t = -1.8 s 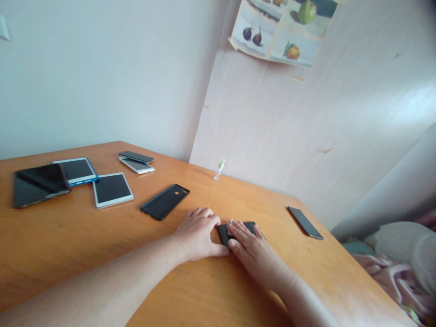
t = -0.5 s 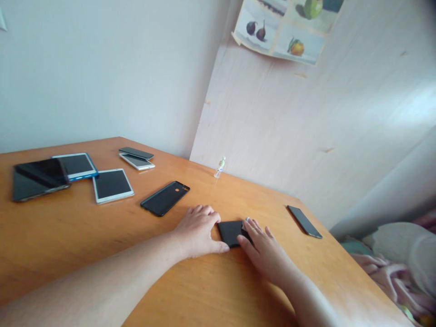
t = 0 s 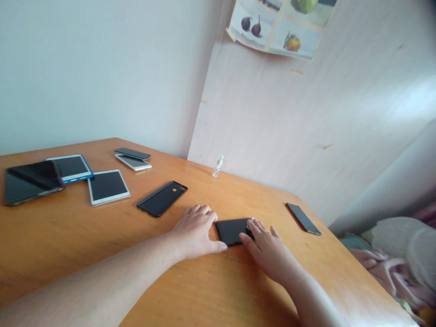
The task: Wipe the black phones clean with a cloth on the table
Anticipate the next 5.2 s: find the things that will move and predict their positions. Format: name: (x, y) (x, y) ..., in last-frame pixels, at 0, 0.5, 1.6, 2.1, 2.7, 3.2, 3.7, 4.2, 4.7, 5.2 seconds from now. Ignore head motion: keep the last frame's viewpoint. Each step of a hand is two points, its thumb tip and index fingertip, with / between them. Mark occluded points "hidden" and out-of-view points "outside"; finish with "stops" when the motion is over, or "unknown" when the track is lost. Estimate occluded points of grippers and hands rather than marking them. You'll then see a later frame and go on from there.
small gray cleaning cloth: (250, 224) (252, 225) (253, 229) (250, 227) (233, 227) (235, 221) (236, 220) (243, 218) (243, 218) (249, 218)
left hand: (225, 248)/(217, 224) (224, 245)/(225, 224) (222, 244)/(223, 224) (222, 244)/(223, 223) (223, 244)/(222, 223) (223, 245)/(222, 218) (223, 245)/(222, 209) stops
right hand: (242, 238)/(246, 224) (241, 240)/(246, 224) (239, 248)/(242, 233) (241, 243)/(241, 234) (234, 243)/(230, 228) (235, 234)/(233, 221) (233, 232)/(232, 219) (238, 231)/(239, 218) (238, 228)/(239, 216) (241, 227)/(244, 216)

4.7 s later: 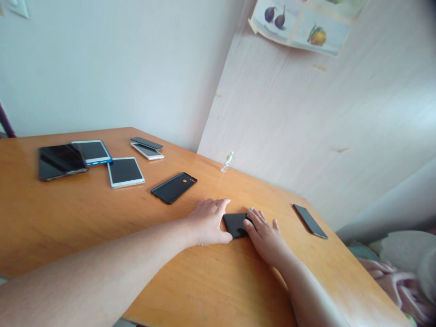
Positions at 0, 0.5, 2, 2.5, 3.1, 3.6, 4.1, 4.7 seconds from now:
small gray cleaning cloth: (251, 213) (256, 214) (264, 225) (257, 223) (252, 224) (256, 230) (261, 232) (260, 239)
left hand: (230, 237)/(230, 203) (229, 237)/(230, 202) (229, 237)/(231, 208) (229, 237)/(231, 211) (230, 239)/(233, 216) (233, 245)/(244, 230) (253, 251)/(257, 228) (265, 271)/(261, 239)
right hand: (245, 223)/(246, 212) (248, 222)/(251, 212) (252, 238)/(257, 224) (251, 240)/(251, 224) (255, 222)/(247, 220) (269, 220)/(263, 216) (272, 216)/(265, 216) (272, 214)/(264, 215)

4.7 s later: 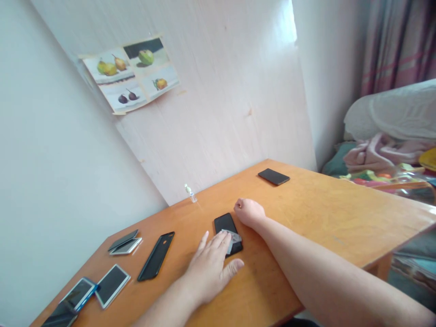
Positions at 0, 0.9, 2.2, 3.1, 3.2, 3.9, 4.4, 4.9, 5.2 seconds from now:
black smartphone: (228, 233) (228, 233) (227, 244) (235, 247) (233, 244) (231, 244) stops
small gray cleaning cloth: (230, 239) (228, 233) (222, 223) (226, 236) (226, 236) (225, 224) (230, 229) (236, 233) (236, 231)
left hand: (240, 263)/(234, 237) (237, 252)/(228, 230) (232, 234)/(222, 220) (240, 278)/(227, 234) (235, 272)/(227, 233) (238, 240)/(227, 222) (244, 253)/(233, 227) (249, 260)/(240, 230) (248, 255)/(240, 227)
right hand: (238, 206)/(238, 210) (235, 204)/(238, 210) (228, 218)/(225, 220) (229, 222)/(223, 224) (231, 220)/(227, 222) (230, 210)/(234, 220) (227, 206)/(233, 219) stops

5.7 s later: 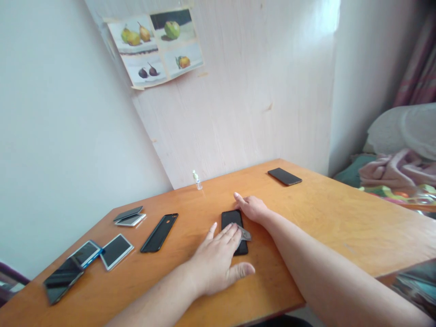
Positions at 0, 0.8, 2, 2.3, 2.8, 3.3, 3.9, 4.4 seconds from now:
black smartphone: (234, 231) (234, 231) (234, 231) (234, 231) (227, 230) (226, 229) (215, 226) (215, 223)
small gray cleaning cloth: (243, 234) (234, 248) (232, 216) (236, 223) (229, 233) (240, 209) (234, 220) (241, 212)
left hand: (252, 270)/(245, 231) (241, 300)/(236, 246) (243, 239)/(233, 216) (245, 246)/(239, 223) (221, 229)/(220, 228) (239, 252)/(226, 220) (222, 242)/(211, 231) (218, 239)/(209, 229)
right hand: (234, 195)/(237, 211) (234, 194)/(237, 211) (234, 196)/(237, 211) (234, 197)/(238, 210) (227, 227)/(230, 223) (241, 206)/(240, 206) (236, 218)/(233, 220) (240, 212)/(238, 212)

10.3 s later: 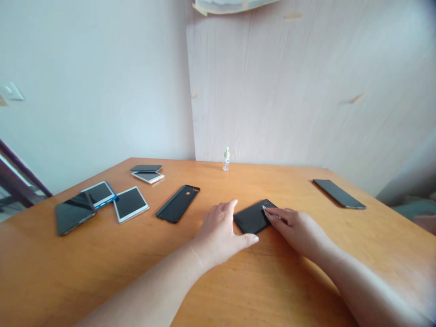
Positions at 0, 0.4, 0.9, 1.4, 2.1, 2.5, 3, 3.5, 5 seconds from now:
small gray cleaning cloth: (266, 212) (264, 214) (270, 208) (263, 203) (259, 203) (257, 203) (263, 204) (270, 202) (267, 209)
left hand: (254, 238)/(238, 203) (250, 238)/(239, 203) (248, 237)/(239, 204) (247, 237)/(238, 203) (245, 234)/(235, 199) (247, 236)/(235, 199) (247, 237)/(236, 200) (247, 237)/(238, 201) (241, 236)/(238, 203)
right hand: (272, 217)/(264, 212) (270, 219)/(262, 219) (272, 217)/(266, 210) (259, 216)/(257, 205) (245, 226)/(236, 213) (256, 215)/(254, 204) (259, 218)/(257, 206) (263, 217)/(266, 204) (263, 225)/(264, 211)

